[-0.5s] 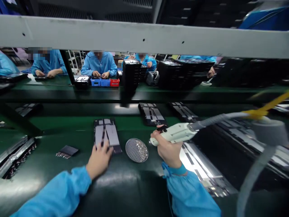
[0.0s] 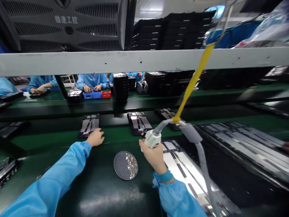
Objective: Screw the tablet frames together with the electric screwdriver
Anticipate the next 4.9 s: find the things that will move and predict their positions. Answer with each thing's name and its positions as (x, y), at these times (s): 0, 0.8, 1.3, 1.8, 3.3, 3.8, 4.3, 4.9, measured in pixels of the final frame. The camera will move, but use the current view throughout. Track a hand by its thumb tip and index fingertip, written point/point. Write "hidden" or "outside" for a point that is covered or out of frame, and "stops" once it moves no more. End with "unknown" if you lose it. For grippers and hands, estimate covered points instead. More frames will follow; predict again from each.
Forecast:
white electric screwdriver: (152, 140) (158, 138) (160, 140) (161, 142) hidden (153, 163) (161, 166) (165, 164)
black and silver tablet frame: (140, 122) (121, 124) (92, 195) stops
small black strip part: hidden hidden hidden hidden hidden hidden (65, 168) (102, 155)
left hand: (105, 138)/(104, 133) (110, 131)/(113, 125) outside/(84, 208) (64, 171)/(61, 168) unknown

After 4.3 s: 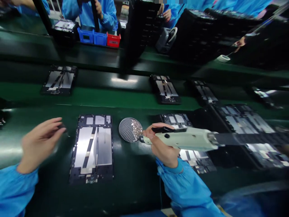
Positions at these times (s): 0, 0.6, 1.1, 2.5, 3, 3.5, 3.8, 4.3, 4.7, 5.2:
white electric screwdriver: (182, 139) (186, 137) (189, 135) (139, 123) (149, 122) (169, 109) (183, 107) (197, 100) (188, 104) (197, 120)
black and silver tablet frame: (93, 148) (92, 147) (96, 154) (108, 178) (102, 146) (101, 143) (101, 144) (102, 142) (100, 142) (98, 160)
small black strip part: (62, 128) (103, 118) hidden hidden hidden hidden hidden hidden hidden hidden
left hand: (71, 129)/(70, 125) (108, 118)/(110, 118) (108, 133)/(111, 123) (117, 149)/(115, 136) (112, 146)/(112, 135) (109, 144)/(111, 133) stops
right hand: (148, 132)/(153, 126) (153, 131)/(160, 125) (153, 128)/(159, 122) (117, 125)/(118, 123) (127, 116)/(132, 113) (150, 107)/(159, 100) (165, 101)/(166, 102) (182, 94)/(187, 96) (173, 97)/(178, 96) (165, 113)/(173, 104)

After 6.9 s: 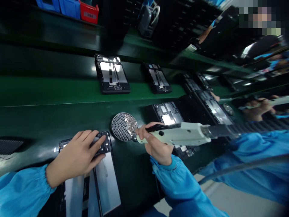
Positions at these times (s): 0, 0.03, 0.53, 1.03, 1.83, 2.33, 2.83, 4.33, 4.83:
white electric screwdriver: (174, 133) (174, 133) (179, 154) (138, 145) (124, 130) (155, 118) (183, 100) (174, 92) (170, 93)
black and silver tablet frame: (90, 178) (90, 178) (87, 188) (90, 187) (89, 163) (69, 169) (19, 184) outside outside
left hand: (102, 153)/(105, 137) (103, 153)/(105, 136) (106, 152)/(104, 138) (109, 154)/(106, 138) (102, 150)/(102, 134) unknown
right hand: (143, 132)/(147, 127) (143, 132)/(146, 127) (132, 143)/(134, 133) (109, 141)/(108, 134) (100, 131)/(106, 125) (130, 123)/(131, 106) (160, 96)/(163, 89) (160, 95)/(154, 88) (153, 97)/(151, 93)

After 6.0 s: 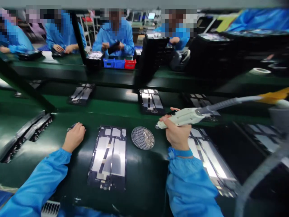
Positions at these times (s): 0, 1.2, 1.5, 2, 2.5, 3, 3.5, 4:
white electric screwdriver: (182, 118) (180, 143) (180, 144) (179, 133) (153, 125) (136, 123) (136, 124) (151, 127)
black and silver tablet frame: (109, 157) (109, 157) (109, 157) (110, 161) (113, 173) (116, 178) (117, 179) (114, 176)
right hand: (161, 118)/(168, 112) (156, 139)/(160, 137) (158, 140)/(161, 134) (155, 130)/(158, 122) (139, 126)/(141, 117) (131, 128)/(129, 120) (130, 127)/(130, 123) (140, 131)/(141, 122)

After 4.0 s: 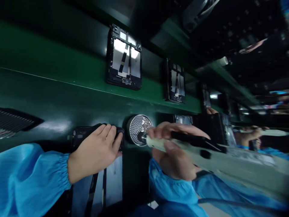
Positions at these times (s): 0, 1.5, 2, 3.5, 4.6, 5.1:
white electric screwdriver: hidden (208, 143) (223, 155) hidden hidden hidden
black and silver tablet frame: (97, 175) (97, 170) (97, 172) (98, 168) outside outside
black and silver tablet frame: (125, 58) (125, 58) (125, 58) (125, 58) (62, 7) (252, 117)
left hand: (120, 149)/(121, 133) (118, 149)/(119, 135) (115, 151)/(118, 130) (93, 199)/(96, 188) (63, 65)/(68, 44) (192, 131)/(210, 112)
right hand: (160, 141)/(178, 131) (166, 132)/(177, 128) (178, 138)/(196, 132) unknown

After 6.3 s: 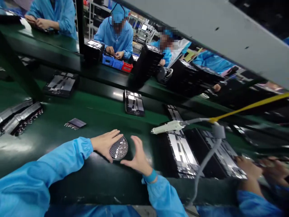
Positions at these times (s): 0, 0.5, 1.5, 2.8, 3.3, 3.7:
round perforated screw tray: (118, 148) (107, 140) (105, 134) (105, 137) stops
left hand: (111, 162)/(122, 136) (95, 128)/(96, 132) (112, 147)/(116, 137) (108, 147)/(111, 132) (106, 149)/(108, 134) (106, 147)/(108, 132)
right hand: (122, 159)/(132, 137) (106, 151)/(114, 129) (116, 120)/(109, 117) (114, 126)/(107, 125) (113, 127)/(106, 128) (112, 126)/(104, 127)

